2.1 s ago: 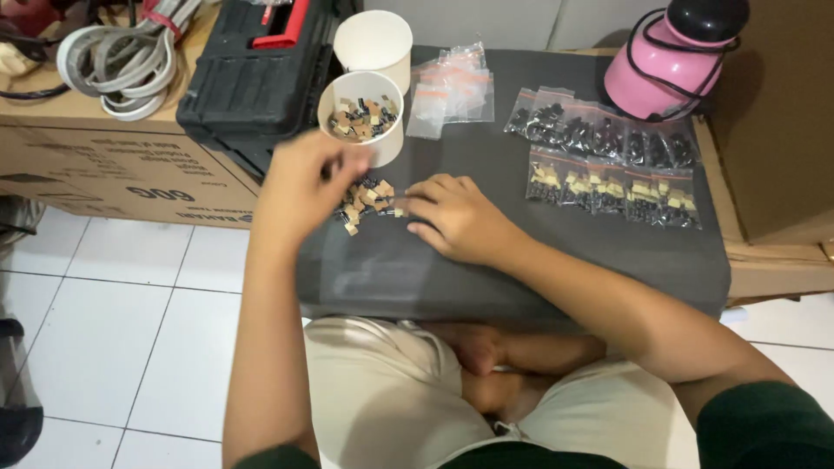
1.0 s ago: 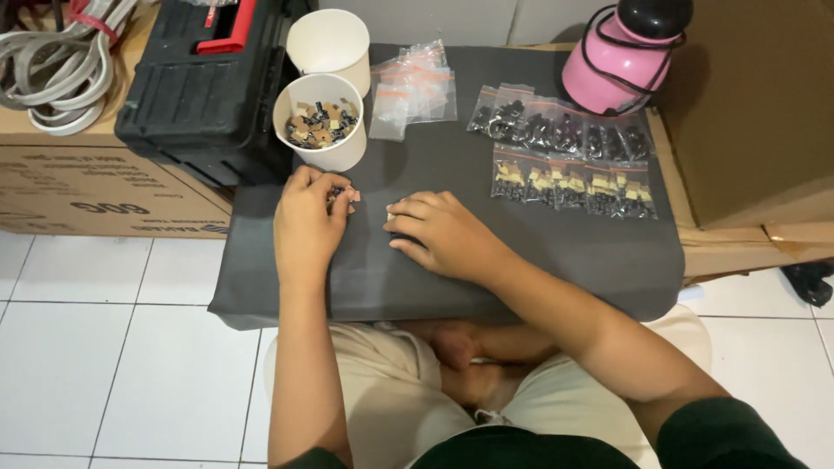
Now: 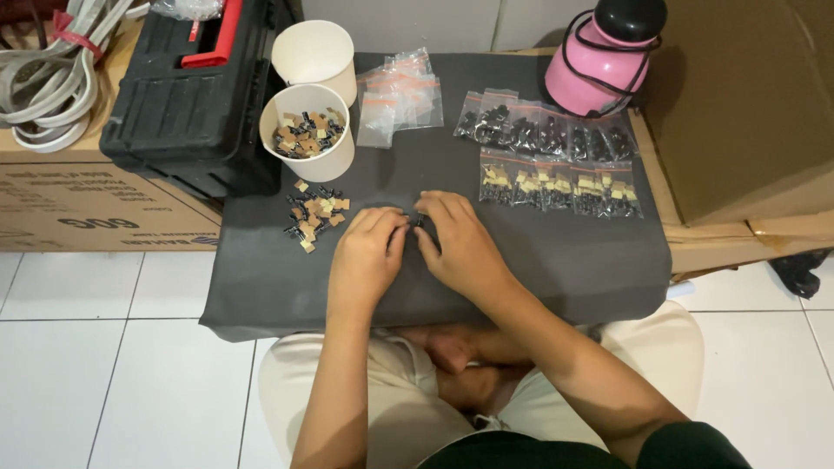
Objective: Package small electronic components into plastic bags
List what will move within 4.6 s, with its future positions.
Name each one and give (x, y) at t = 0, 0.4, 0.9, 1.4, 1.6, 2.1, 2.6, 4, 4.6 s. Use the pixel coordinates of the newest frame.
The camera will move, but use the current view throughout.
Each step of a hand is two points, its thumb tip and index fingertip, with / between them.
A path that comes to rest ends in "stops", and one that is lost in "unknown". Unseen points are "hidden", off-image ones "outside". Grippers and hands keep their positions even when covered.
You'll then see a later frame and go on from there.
small tan circuit board with black capacitor: (421, 219) (428, 207) (428, 208) (428, 210) (426, 204) (427, 203) (431, 172) (433, 160) (432, 161)
small tan circuit board with black capacitor: (409, 220) (407, 212) (408, 221) (413, 220) (412, 208) (412, 203) hidden (421, 162) (420, 161)
left hand: (404, 226)/(406, 226) (411, 232)/(411, 229) (399, 229)/(409, 204) (404, 221)/(401, 215) (404, 216)/(397, 214) (408, 225)/(413, 201) (418, 195)/(422, 176) (424, 182)/(416, 161) (325, 225)/(307, 213)
right hand: (419, 231)/(417, 209) (427, 226)/(426, 193) (424, 227)/(421, 211) (430, 225)/(426, 203) (433, 222)/(431, 205) (432, 222)/(430, 206) (435, 193)/(431, 184) (438, 181)/(434, 170) (357, 210)/(344, 189)

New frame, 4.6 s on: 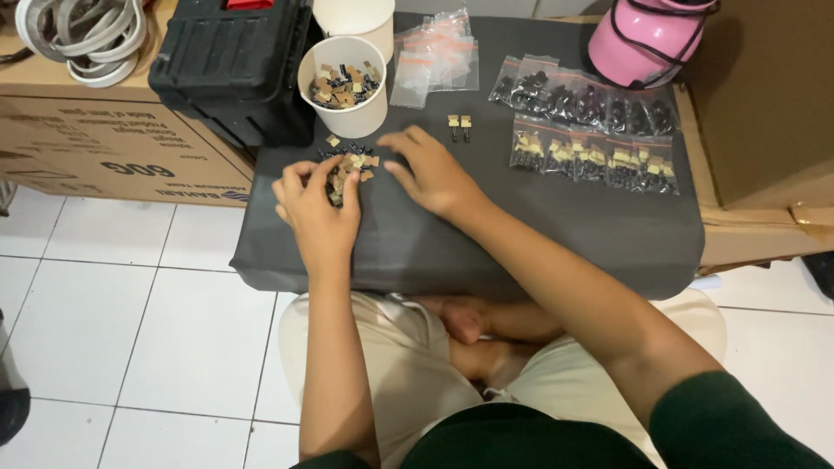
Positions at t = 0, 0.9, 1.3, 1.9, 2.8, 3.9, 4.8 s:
small tan circuit board with black capacitor: hidden (365, 166) (397, 191) (454, 180) (466, 160) (470, 143) (470, 143)
small tan circuit board with black capacitor: hidden hidden hidden (389, 189) (453, 167) (458, 143) (458, 143)
left hand: (357, 177)/(340, 163) (355, 176)/(353, 165) (366, 181)/(369, 170) (402, 209)/(401, 200) (450, 194)/(457, 179) (406, 176)/(404, 147) (358, 169)/(356, 167)
right hand: (388, 165)/(377, 143) (374, 161)/(369, 156) (411, 183)/(403, 183) (466, 184)/(461, 182) (479, 181)/(468, 172) (446, 198)/(431, 175) (379, 157)/(383, 162)

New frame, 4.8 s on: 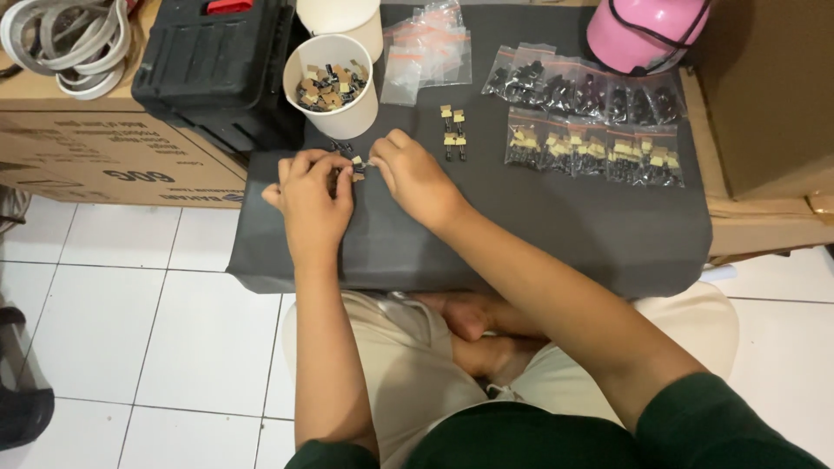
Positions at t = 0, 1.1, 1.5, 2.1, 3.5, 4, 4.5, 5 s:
small tan circuit board with black capacitor: (361, 162) (436, 185) (456, 177) (462, 166) stops
small tan circuit board with black capacitor: hidden (418, 167) (446, 182) (452, 167) stops
small tan circuit board with black capacitor: hidden hidden hidden hidden (373, 173) (415, 202) (475, 190) (476, 188)
small tan circuit board with black capacitor: hidden hidden hidden hidden (298, 189) (391, 209) (442, 205) (452, 203)
left hand: (348, 173)/(347, 171) (419, 173)/(416, 164) (443, 186)/(443, 179) (447, 191)/(440, 163) (298, 201)/(292, 205) (381, 203)/(385, 201) (440, 196)/(439, 195) (466, 211)/(456, 199)
right hand: (370, 158)/(375, 163) (435, 210)/(430, 202) (460, 200)/(455, 185) (469, 190)/(462, 154) (384, 171)/(376, 163) (413, 217)/(413, 204) (482, 198)/(478, 190) (488, 203)/(477, 196)

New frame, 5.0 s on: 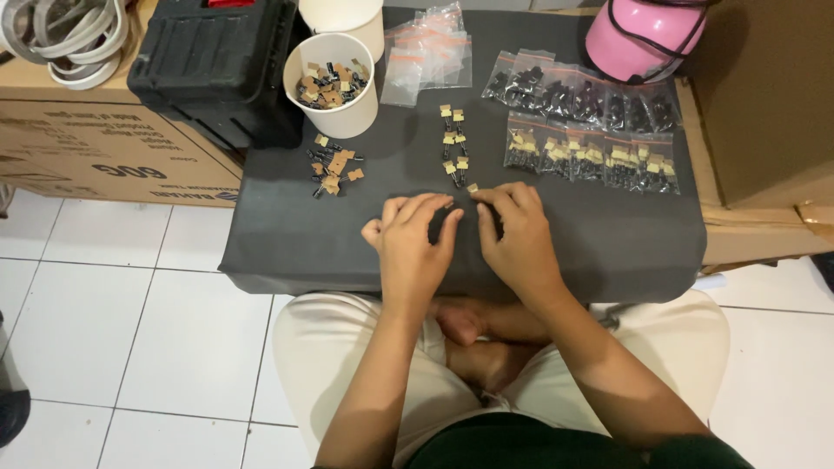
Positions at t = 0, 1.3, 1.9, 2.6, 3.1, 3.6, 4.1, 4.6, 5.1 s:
small tan circuit board with black capacitor: (450, 205) (457, 187) (455, 178) stops
small tan circuit board with black capacitor: hidden hidden hidden (341, 181) (361, 177) (404, 222) (483, 212) (480, 203) (480, 188)
small tan circuit board with black capacitor: hidden hidden hidden hidden (326, 196) (356, 205) (445, 208) (456, 206) (462, 194)
left hand: (463, 213)/(454, 201) (464, 207)/(455, 191) (365, 199)/(331, 184) (335, 197)/(326, 201) (324, 200)/(320, 205) (342, 207)/(336, 200) (440, 201)/(448, 188) (461, 220)/(451, 204) (464, 206)/(453, 187)
right hand: (485, 206)/(475, 198) (476, 207)/(471, 187) (420, 235)/(401, 214) (354, 181)/(356, 179) (365, 172)/(362, 170) (407, 209)/(402, 212) (493, 201)/(491, 195) (477, 215)/(483, 205) (483, 208)/(481, 192)

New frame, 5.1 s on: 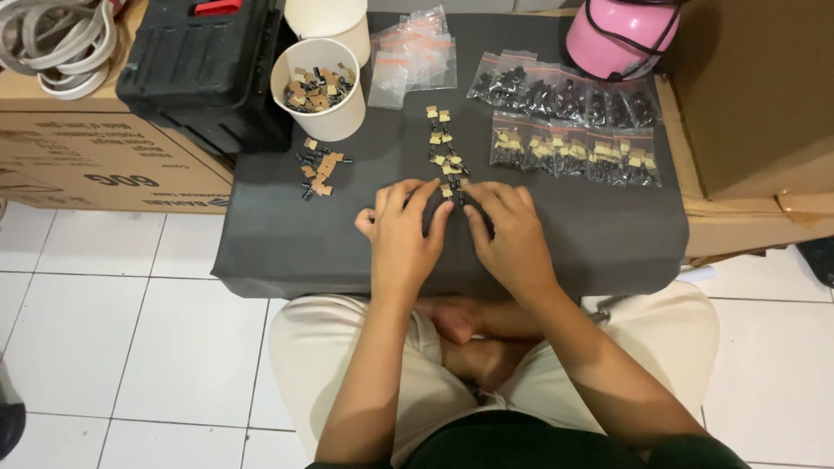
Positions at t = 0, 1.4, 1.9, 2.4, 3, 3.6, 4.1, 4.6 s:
small clear zip bag: (387, 81) (393, 50) (403, 39) (454, 66) (462, 65) (464, 65) (460, 85) (495, 90)
left hand: (449, 204)/(438, 186) (403, 72)/(399, 80) (415, 36)/(411, 30) (453, 44)/(456, 39) (461, 53)/(464, 42) (468, 56)/(465, 47) (454, 41)/(478, 45) (473, 69)/(471, 67)
right hand: (467, 205)/(465, 190) (471, 84)/(461, 57) (474, 74)/(465, 53) (477, 55)/(483, 49) (474, 57)/(483, 54) (474, 62)/(482, 59) (480, 60)/(483, 52) (471, 70)/(479, 61)

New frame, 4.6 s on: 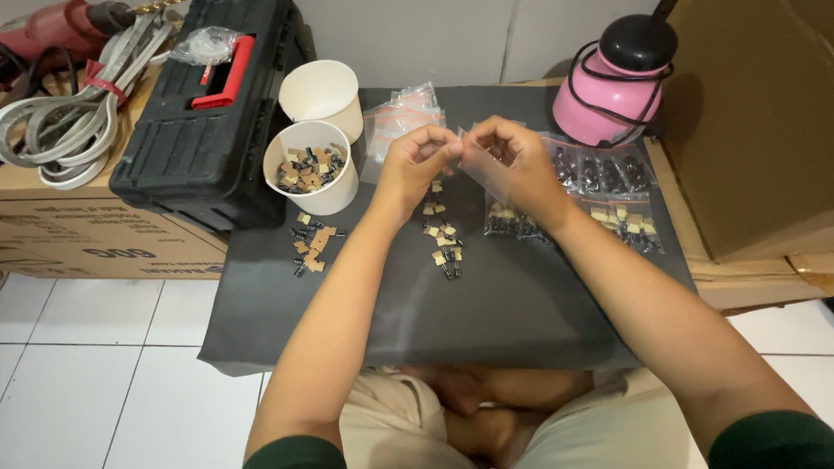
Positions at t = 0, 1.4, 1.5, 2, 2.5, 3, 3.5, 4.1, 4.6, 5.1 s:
small clear zip bag: (485, 167) (476, 170) (477, 172) (472, 173) (478, 166) (467, 170) (478, 178) (449, 196) (437, 194) (428, 180)
left hand: (462, 145)/(461, 142) (461, 144)/(462, 154) (461, 145)/(462, 153) (458, 150)/(461, 141) (457, 153)/(463, 167) (456, 154)/(456, 152) (452, 155)/(452, 158) (452, 162)/(433, 159) (448, 181)/(455, 155) (456, 176)/(461, 154)
right hand: (458, 152)/(466, 144) (464, 163)/(467, 161) (462, 160)/(463, 161) (456, 153)/(456, 160) (450, 161)/(451, 150) (454, 156)/(450, 153) (458, 155)/(456, 162) (449, 179)/(446, 175) (445, 171)/(445, 169) (453, 179)/(445, 182)

